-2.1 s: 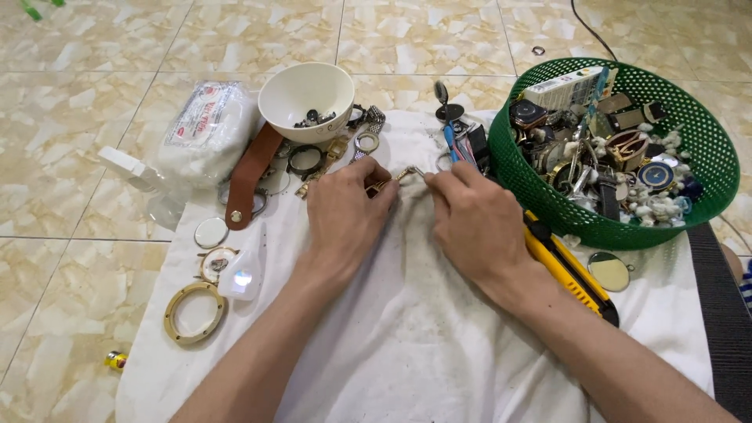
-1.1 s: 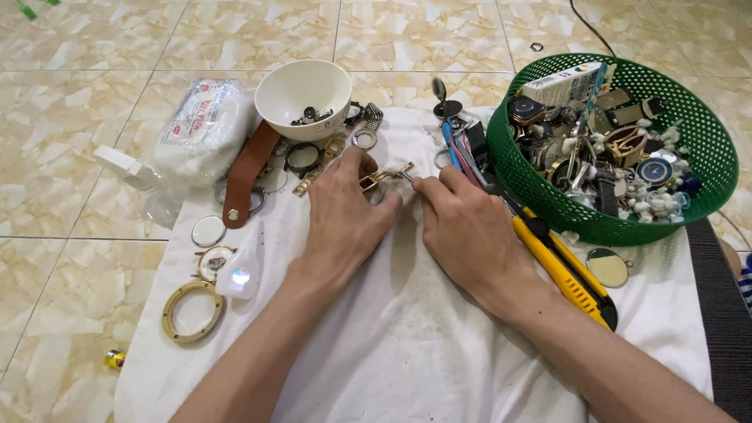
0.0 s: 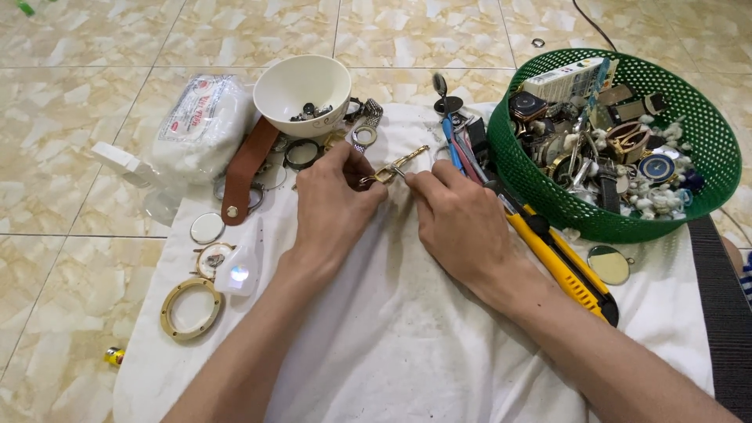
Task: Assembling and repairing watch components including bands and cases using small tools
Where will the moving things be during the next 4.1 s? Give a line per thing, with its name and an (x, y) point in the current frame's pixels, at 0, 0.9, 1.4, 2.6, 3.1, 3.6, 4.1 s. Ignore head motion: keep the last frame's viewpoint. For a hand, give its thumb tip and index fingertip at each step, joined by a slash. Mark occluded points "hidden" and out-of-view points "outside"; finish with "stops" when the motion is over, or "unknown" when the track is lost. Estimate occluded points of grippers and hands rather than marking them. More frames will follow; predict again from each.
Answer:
left hand: (378, 189)/(371, 179) (379, 188)/(376, 178) (384, 185)/(373, 165) (384, 185)/(391, 171) (385, 185)/(385, 163) (385, 186)/(373, 158) (379, 183)/(366, 160)

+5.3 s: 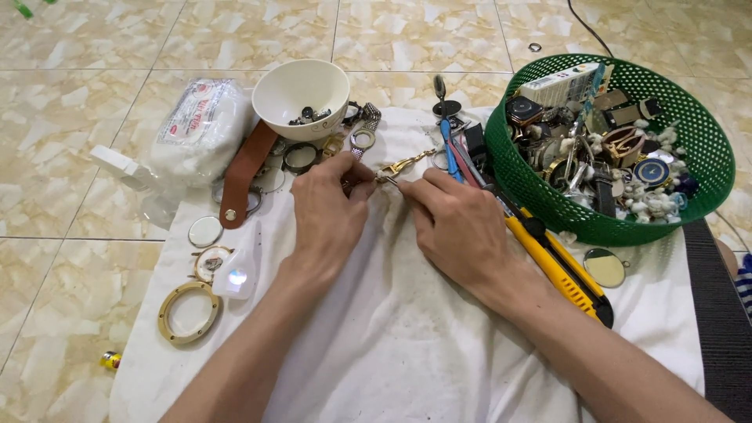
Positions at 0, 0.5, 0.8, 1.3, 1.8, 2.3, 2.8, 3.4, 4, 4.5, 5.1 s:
left hand: (369, 188)/(370, 181) (373, 185)/(384, 172) (374, 184)/(387, 177) (376, 183)/(375, 165) (380, 184)/(376, 176) (383, 187)/(375, 181) (379, 191)/(377, 181) (386, 182)/(380, 172) stops
right hand: (414, 197)/(399, 192) (420, 193)/(407, 192) (419, 192)/(409, 189) (420, 189)/(408, 186) (427, 188)/(413, 183) (420, 191)/(410, 181) (421, 193)/(408, 184) (419, 191)/(407, 184) (425, 193)/(410, 179) stops

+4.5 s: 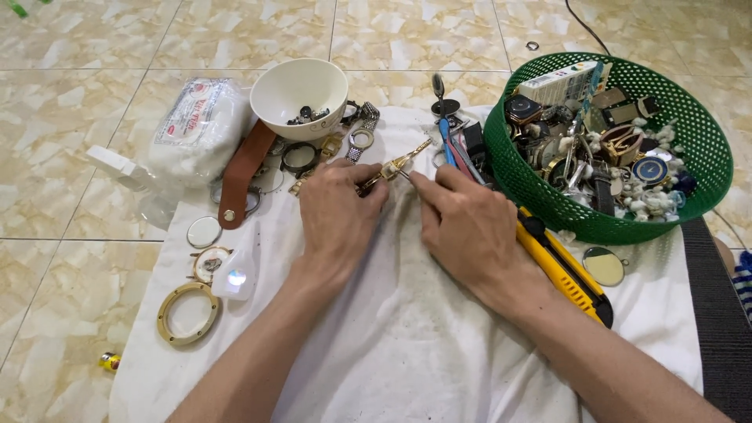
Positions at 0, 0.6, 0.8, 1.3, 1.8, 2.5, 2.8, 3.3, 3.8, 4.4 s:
gold metal wristwatch: (392, 168) (392, 169) (391, 171) (393, 170) (393, 171) (393, 167) (390, 167) (396, 161) (401, 147) (383, 156)
metal tweezers: (404, 175) (404, 175) (409, 170) (400, 181) (400, 181) (398, 177) (395, 176) (397, 172) (404, 155) (389, 161)
left hand: (384, 182)/(383, 172) (383, 183)/(381, 172) (383, 183)/(382, 174) (387, 182)/(383, 176) (385, 185)/(383, 176) (387, 182)/(383, 174) (384, 182)/(380, 173) (386, 174)/(389, 165) (390, 158)/(392, 143) (378, 169)/(373, 154)
right hand: (427, 194)/(410, 179) (428, 194)/(408, 177) (430, 185)/(414, 174) (424, 198)/(402, 183) (423, 199)/(400, 185) (419, 197)/(400, 183) (416, 194)/(399, 183) (408, 194)/(398, 178) (413, 179)/(409, 154) (409, 180)/(395, 158)

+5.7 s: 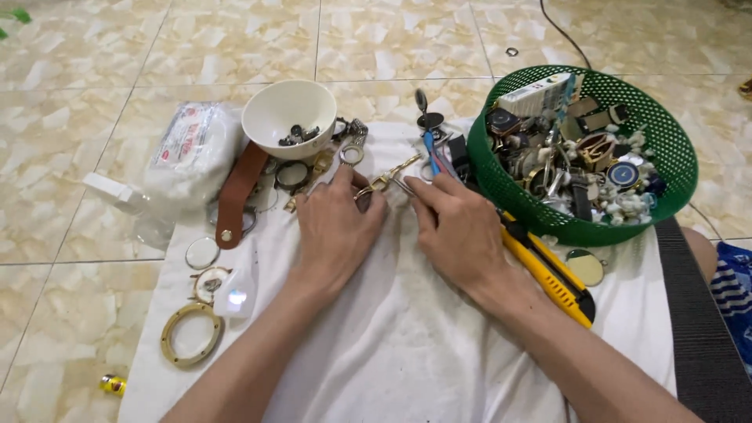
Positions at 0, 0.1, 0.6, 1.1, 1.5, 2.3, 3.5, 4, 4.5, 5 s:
gold metal wristwatch: (381, 182) (388, 183) (404, 181) (416, 169) (419, 168) (421, 167) (420, 169) (424, 168) (419, 171) (414, 171)
metal tweezers: (402, 184) (408, 186) (406, 188) (422, 172) (424, 172) (431, 175) (430, 173) (427, 173) (421, 176) (419, 178)
left hand: (379, 195)/(365, 191) (384, 196)/(374, 193) (398, 197)/(392, 192) (420, 179)/(405, 178) (415, 179)/(405, 176) (411, 179)/(412, 170) (419, 178)/(406, 179) (421, 179)/(403, 176) (409, 190)/(401, 188) (403, 195)/(390, 172)
right hand: (412, 200)/(403, 182) (421, 201)/(411, 185) (426, 207)/(411, 194) (443, 191)/(425, 175) (445, 189)/(427, 175) (440, 184)/(428, 169) (447, 187)/(428, 174) (445, 188)/(427, 176) (439, 192)/(424, 183) (436, 194)/(422, 186)

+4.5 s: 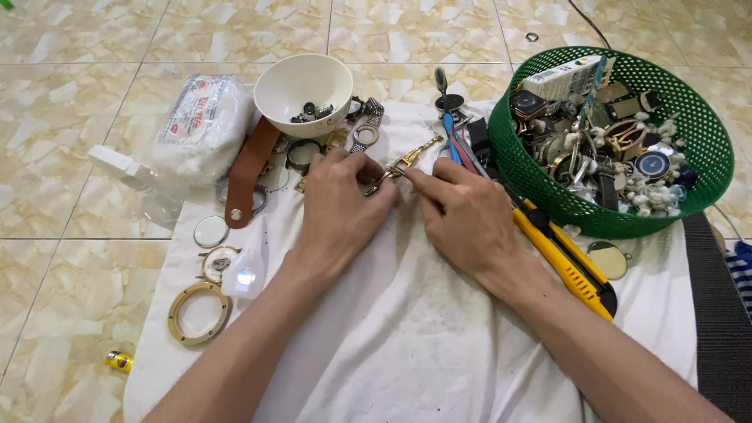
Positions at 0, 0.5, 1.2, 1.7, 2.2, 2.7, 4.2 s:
gold metal wristwatch: (401, 166) (396, 166) (398, 165) (399, 165) (399, 165) (400, 165) (381, 159)
metal tweezers: (402, 170) (400, 173) (394, 185) (394, 188) (390, 186) (396, 183) (415, 163)
left hand: (390, 185)/(382, 182) (384, 189)/(372, 166) (384, 194)/(365, 167) (380, 191)/(369, 176) stops
right hand: (419, 187)/(405, 178) (416, 189)/(403, 181) (415, 202)/(397, 191) (415, 201)/(401, 200) (413, 203)/(395, 195) (418, 201)/(399, 193) (432, 176)/(418, 164)

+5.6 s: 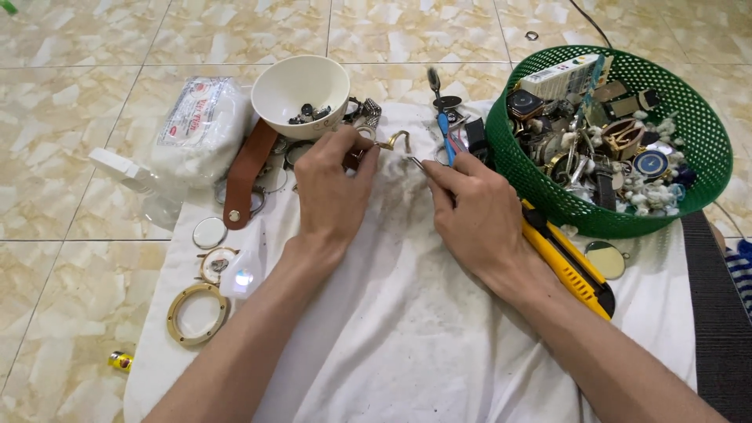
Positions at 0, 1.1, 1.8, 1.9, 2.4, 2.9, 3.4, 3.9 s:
metal tweezers: (417, 162) (427, 162) (411, 155) (416, 162) (422, 161) (440, 144) (449, 132) (450, 131)
left hand: (375, 148)/(370, 148) (454, 271)/(417, 186) (456, 262)/(423, 182) (453, 271)/(427, 190) (441, 228)/(416, 165) (426, 252)/(442, 216) (468, 268)/(443, 182) (471, 399)/(490, 368)
right hand: (434, 174)/(421, 164) (445, 185)/(434, 165) (426, 175)/(418, 157) (433, 182)/(423, 162) (439, 182)/(429, 162) (455, 171)/(447, 146) (462, 163)/(455, 139) (462, 162)/(456, 137)

